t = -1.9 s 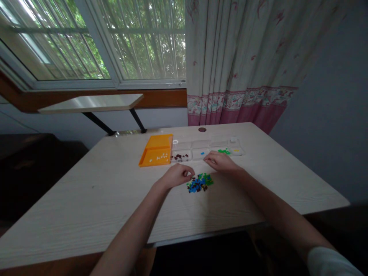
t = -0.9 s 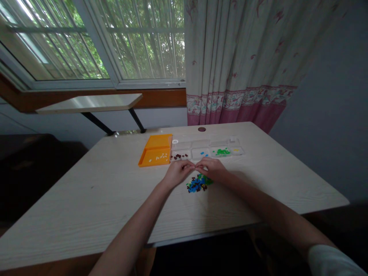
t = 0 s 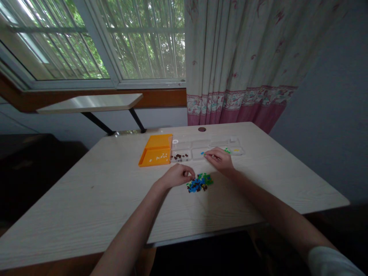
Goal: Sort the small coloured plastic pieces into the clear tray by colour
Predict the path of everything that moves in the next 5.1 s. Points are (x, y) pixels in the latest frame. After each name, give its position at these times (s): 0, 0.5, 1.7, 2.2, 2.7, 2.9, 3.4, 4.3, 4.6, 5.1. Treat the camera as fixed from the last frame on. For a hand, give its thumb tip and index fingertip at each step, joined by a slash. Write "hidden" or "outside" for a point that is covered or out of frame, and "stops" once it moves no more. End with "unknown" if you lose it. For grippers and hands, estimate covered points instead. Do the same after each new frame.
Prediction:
small green plastic piece: (205, 155) (223, 147) hidden hidden hidden hidden hidden hidden hidden hidden
small brown plastic piece: hidden hidden (197, 166) (191, 161) (185, 155) (179, 156) hidden hidden hidden hidden
small green plastic piece: hidden hidden hidden hidden hidden hidden hidden (198, 166) (198, 167) (188, 156)
left hand: (192, 178)/(194, 178) (190, 176)/(193, 178) (194, 168)/(194, 167) (189, 162)/(189, 161) (183, 157)/(183, 157) (178, 156)/(177, 158) (185, 159)/(184, 160) (196, 169)/(196, 167) (195, 169)/(197, 167) (187, 158)/(187, 156)
right hand: (206, 156)/(204, 155) (225, 148)/(224, 148) (199, 168)/(198, 169) (201, 171)/(200, 171) (202, 171)/(201, 172) (203, 173)/(201, 172) (201, 168)/(199, 167) (198, 168)/(199, 167) (198, 167)/(198, 166) (202, 172)/(202, 171)

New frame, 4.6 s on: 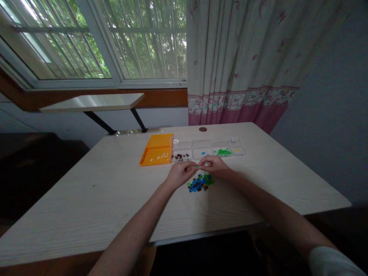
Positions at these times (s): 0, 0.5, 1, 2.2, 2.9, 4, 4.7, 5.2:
small green plastic piece: (198, 166) (189, 156) (192, 158) (223, 148) hidden hidden hidden hidden
small green plastic piece: hidden hidden hidden hidden hidden (199, 166) (207, 154) (215, 148)
left hand: (196, 169)/(197, 167) (188, 158)/(188, 156) (190, 161)/(190, 158) (194, 170)/(204, 170) (194, 170)/(197, 171) (197, 168)/(197, 169) (198, 174)/(199, 175) (197, 175)/(200, 174)
right hand: (199, 167)/(199, 166) (203, 171)/(203, 171) (203, 168)/(203, 169) (226, 149)/(225, 149) (202, 173)/(200, 172) (200, 168)/(200, 167) (209, 155)/(207, 155) (217, 150)/(214, 149)

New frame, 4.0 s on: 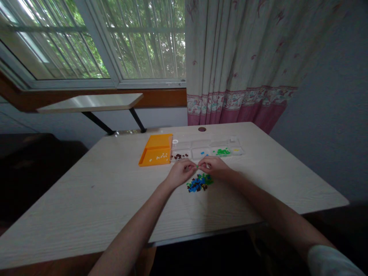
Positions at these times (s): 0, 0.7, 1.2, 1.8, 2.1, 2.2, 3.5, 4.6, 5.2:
small green plastic piece: (198, 166) (206, 154) (214, 148) hidden hidden hidden hidden hidden hidden
small brown plastic piece: hidden hidden hidden (197, 170) (196, 164) (197, 164) (183, 152) hidden hidden
left hand: (196, 168)/(197, 169) (197, 174)/(198, 175) (197, 175)/(199, 174) (195, 170)/(197, 171) (195, 164)/(195, 166) (195, 165)/(195, 166) (182, 155)/(182, 154) (198, 167)/(198, 168) (196, 169)/(196, 170)
right hand: (200, 168)/(199, 167) (208, 155)/(206, 155) (216, 150)/(214, 149) (212, 155)/(210, 155) (199, 166)/(198, 165) (199, 166)/(197, 165) (200, 171)/(199, 172) (198, 165)/(199, 165) (200, 168)/(199, 167)

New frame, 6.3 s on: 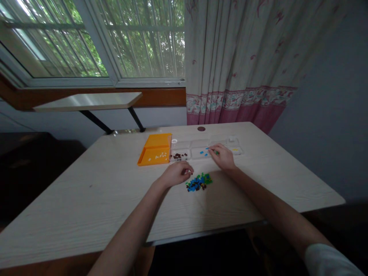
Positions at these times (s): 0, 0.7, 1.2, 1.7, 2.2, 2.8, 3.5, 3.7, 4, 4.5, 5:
small brown plastic piece: hidden (194, 169) (195, 165) (194, 161) (188, 155) (176, 154) hidden hidden hidden hidden hidden
small green plastic piece: hidden hidden hidden hidden hidden hidden (196, 167) (196, 167) (196, 166) (206, 151) (209, 148)
left hand: (188, 174)/(193, 173) (190, 170)/(192, 170) (193, 167)/(194, 167) (191, 162)/(192, 162) (185, 157)/(185, 157) (175, 153)/(174, 154) (196, 169)/(194, 169) (195, 170)/(194, 169) (195, 168)/(195, 168) (192, 176)/(201, 177) (194, 176)/(198, 173)
right hand: (210, 150)/(208, 149) (196, 172)/(195, 169) (196, 168)/(195, 167) (199, 166)/(196, 163) (204, 173)/(202, 173) (203, 169)/(202, 170) (198, 168)/(196, 166) (197, 167)/(196, 167) (198, 167)/(197, 166) (209, 152)/(207, 151) (213, 149)/(210, 148)

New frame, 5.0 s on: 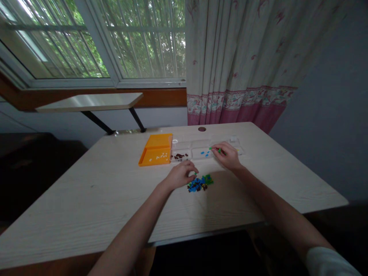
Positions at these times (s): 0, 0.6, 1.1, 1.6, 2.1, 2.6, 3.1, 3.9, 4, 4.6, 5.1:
small green plastic piece: (210, 148) (220, 146) hidden hidden hidden hidden hidden hidden hidden hidden hidden
small green plastic piece: (197, 174) (197, 170) (197, 165) (206, 153) (213, 148) (214, 152) hidden hidden hidden hidden hidden
left hand: (195, 177)/(199, 174) (196, 173)/(196, 172) (195, 166)/(196, 167) (195, 169)/(196, 168) (193, 169)/(194, 169) (193, 171)/(194, 171) (193, 171)/(194, 172) (196, 170)/(196, 168) (196, 170)/(196, 169) stops
right hand: (214, 150)/(211, 149) (221, 147)/(220, 147) (199, 167)/(198, 165) (208, 155)/(206, 153) (216, 150)/(214, 148) (216, 164)/(214, 160) (206, 179)/(204, 176) (197, 172)/(198, 165) (197, 173)/(198, 165) (197, 169)/(198, 164) (198, 168)/(197, 166)

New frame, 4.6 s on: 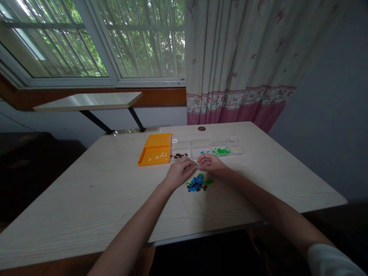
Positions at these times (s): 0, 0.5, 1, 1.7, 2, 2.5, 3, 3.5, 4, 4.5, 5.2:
small green plastic piece: (197, 166) (196, 165) (212, 147) (218, 150) hidden hidden hidden hidden hidden hidden hidden
small green plastic piece: hidden hidden hidden hidden hidden hidden (202, 173) (197, 169) (196, 164) (205, 153) (217, 144)
right hand: (197, 169)/(198, 163) (198, 168)/(196, 166) (214, 150)/(211, 148) (220, 154)/(219, 153) (214, 187)/(208, 179) (207, 180)/(203, 176) (205, 176)/(203, 174) (197, 169)/(198, 168) (197, 166)/(196, 164) (205, 156)/(204, 154) (219, 146)/(218, 143)

